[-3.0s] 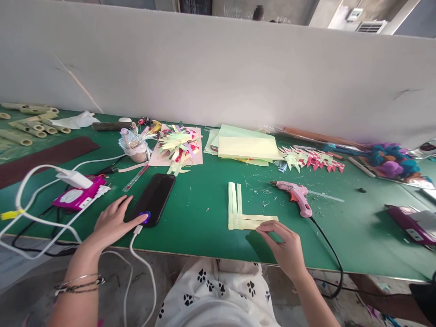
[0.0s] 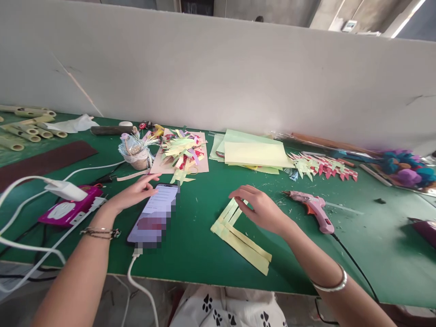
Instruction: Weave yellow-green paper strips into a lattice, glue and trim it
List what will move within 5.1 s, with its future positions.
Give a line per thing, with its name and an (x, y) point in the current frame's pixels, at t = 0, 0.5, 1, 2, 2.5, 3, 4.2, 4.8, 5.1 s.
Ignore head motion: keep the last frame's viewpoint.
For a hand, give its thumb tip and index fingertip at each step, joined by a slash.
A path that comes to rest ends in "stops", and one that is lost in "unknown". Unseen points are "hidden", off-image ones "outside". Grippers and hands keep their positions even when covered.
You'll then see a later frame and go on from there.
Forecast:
woven yellow-green paper strip lattice: (233, 234) (233, 234) (232, 233) (234, 236) (235, 238) (241, 238) (237, 202) stops
left hand: (159, 188)/(161, 176) (162, 186)/(165, 181) (161, 192)/(164, 179) (167, 205)/(165, 177) (164, 183)/(163, 169) (241, 220)/(227, 213) (234, 201)/(231, 198) (234, 200)/(229, 202) (232, 197)/(223, 203)
right hand: (239, 200)/(228, 200) (245, 202)/(226, 200) (242, 208)/(225, 207) (242, 208)/(226, 207) (238, 209)/(226, 208) (238, 208)/(235, 209) (241, 195)/(240, 200) (243, 191)/(242, 200) (236, 205)/(233, 208)

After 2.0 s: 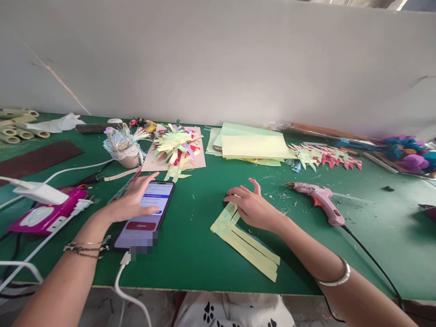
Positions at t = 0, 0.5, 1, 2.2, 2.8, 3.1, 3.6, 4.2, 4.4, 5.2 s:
woven yellow-green paper strip lattice: (235, 235) (237, 237) (243, 237) (236, 197) (237, 197) (235, 194) (235, 191) (231, 188) (234, 190) (222, 181)
left hand: (160, 205)/(158, 175) (154, 180)/(154, 165) (243, 217)/(227, 210) (234, 195)/(231, 193) (234, 195)/(228, 197) (231, 192)/(222, 199) (234, 196)/(229, 190) (223, 181)/(213, 194) (225, 182)/(212, 196) (219, 182)/(212, 177)
right hand: (243, 204)/(225, 204) (239, 205)/(226, 205) (239, 204)/(236, 205) (241, 189)/(240, 194) (243, 184)/(243, 195) (236, 201)/(233, 204) (231, 201)/(239, 209) (232, 204)/(244, 212) (234, 200)/(250, 209) (238, 200)/(251, 214)

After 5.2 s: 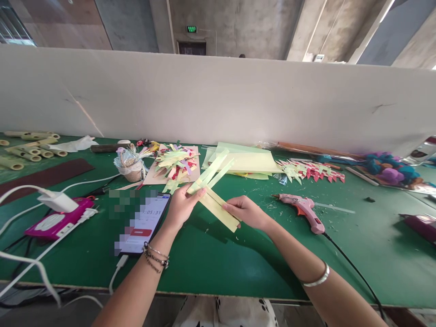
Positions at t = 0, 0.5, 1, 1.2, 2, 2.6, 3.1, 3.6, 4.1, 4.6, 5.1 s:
woven yellow-green paper strip lattice: (208, 189) (203, 185) (206, 187) (217, 194) (218, 192) (218, 193) (216, 187) (220, 179) (220, 179) (208, 189) (201, 188)
left hand: (208, 191)/(204, 188) (200, 186)/(195, 179) (206, 189)/(202, 184) (218, 199)/(215, 197) (217, 197)/(215, 201) (214, 193)/(213, 196) (220, 199)/(217, 190) (223, 200)/(221, 210) (220, 196)/(220, 208) (206, 187)/(202, 200) (194, 182)/(196, 184)
right hand: (223, 206)/(236, 220) (224, 205)/(231, 220) (224, 203)/(228, 217) (219, 210)/(223, 224) (220, 206)/(220, 217) (221, 210)/(223, 218) (219, 209)/(219, 212) (221, 200)/(221, 205) (227, 195)/(226, 206) (216, 219)/(224, 224) (218, 198)/(217, 207)

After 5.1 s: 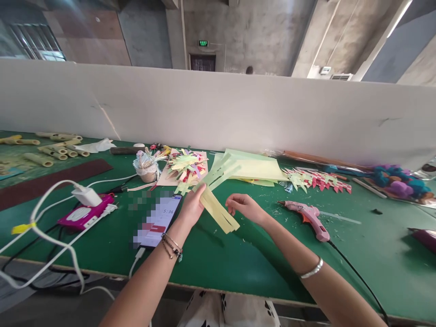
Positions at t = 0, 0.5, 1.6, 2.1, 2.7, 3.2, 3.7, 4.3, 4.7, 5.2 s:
woven yellow-green paper strip lattice: (213, 190) (203, 185) (198, 189) (199, 190) (200, 190) (217, 193) (225, 206) (246, 213) (213, 188) (223, 177)
scissors with red and yellow handles: hidden hidden hidden hidden (236, 155) (230, 185) (231, 201) (262, 218) (283, 222) (248, 200)
left hand: (207, 184)/(207, 186) (195, 181)/(196, 187) (194, 183)/(193, 194) (191, 181)/(194, 194) (193, 181)/(196, 191) (208, 187)/(215, 181) (219, 196)/(222, 201) (238, 206)/(242, 208) (209, 180)/(207, 177) (221, 172)/(217, 182)
right hand: (227, 200)/(226, 209) (241, 176)/(236, 172) (232, 173)/(236, 170) (230, 160)/(234, 160) (237, 155)/(244, 155) (233, 189)/(237, 190) (241, 206)/(243, 211) (244, 225)/(245, 229) (269, 219)/(275, 241) (241, 209)/(250, 212)

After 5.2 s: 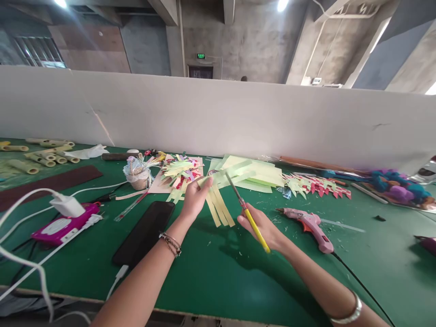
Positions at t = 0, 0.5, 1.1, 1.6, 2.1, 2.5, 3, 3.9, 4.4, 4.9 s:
woven yellow-green paper strip lattice: (217, 183) (220, 182) (223, 187) (224, 188) (223, 189) (224, 189) (204, 181) (211, 178) (213, 180) (216, 180)
scissors with red and yellow handles: (245, 208) (247, 215) (248, 215) (249, 215) (249, 216) (251, 214) (263, 201) (250, 210) (251, 208) (250, 212)
left hand: (214, 179)/(211, 189) (213, 181)/(210, 181) (217, 185)/(217, 186) (218, 186)/(218, 186) (218, 186)/(218, 187) (218, 186)/(218, 186) (204, 180)/(200, 180) (216, 185)/(215, 184) (220, 188)/(220, 190) (221, 188)/(220, 188)
right hand: (236, 218)/(247, 221) (243, 222)/(255, 224) (243, 222)/(256, 226) (244, 220)/(259, 225) (242, 220)/(258, 227) (242, 218)/(260, 228) (253, 205)/(263, 215) (244, 217)/(254, 215) (247, 215)/(256, 212) (243, 219)/(253, 217)

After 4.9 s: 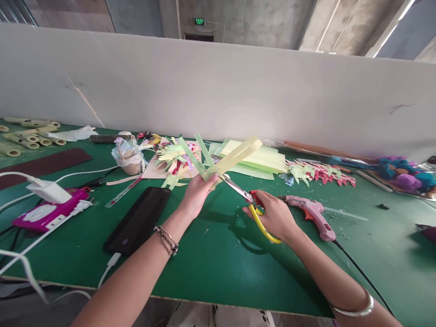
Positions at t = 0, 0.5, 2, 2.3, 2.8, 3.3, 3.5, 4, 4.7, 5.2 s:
woven yellow-green paper strip lattice: (214, 165) (215, 167) (202, 160) (197, 150) (189, 134) (209, 155) (218, 169) (226, 162) (234, 144) (232, 142)
scissors with red and yellow handles: (251, 200) (249, 201) (261, 187) (254, 190) (254, 187) (275, 159) (229, 157) (248, 139) (283, 117) (285, 116)
short yellow-green paper strip offcut: hidden hidden (224, 199) (184, 201) (180, 201) (211, 213) (229, 220) (229, 220) (221, 212) (219, 221)
left hand: (220, 175)/(219, 174) (223, 175)/(220, 177) (198, 163)/(194, 169) (191, 148)/(172, 157) (178, 132)/(172, 143) (196, 149)/(198, 153) (216, 171)/(214, 178) (175, 194)/(177, 172) (162, 198)/(166, 193) (159, 172)/(167, 169)
right hand: (243, 208)/(253, 205) (243, 208)/(259, 213) (253, 196)/(265, 205) (249, 197)/(261, 206) (251, 194)/(262, 202) (242, 173)/(257, 171) (218, 171)/(230, 165) (232, 155)/(243, 154) (250, 132)/(267, 135) (250, 134)/(266, 137)

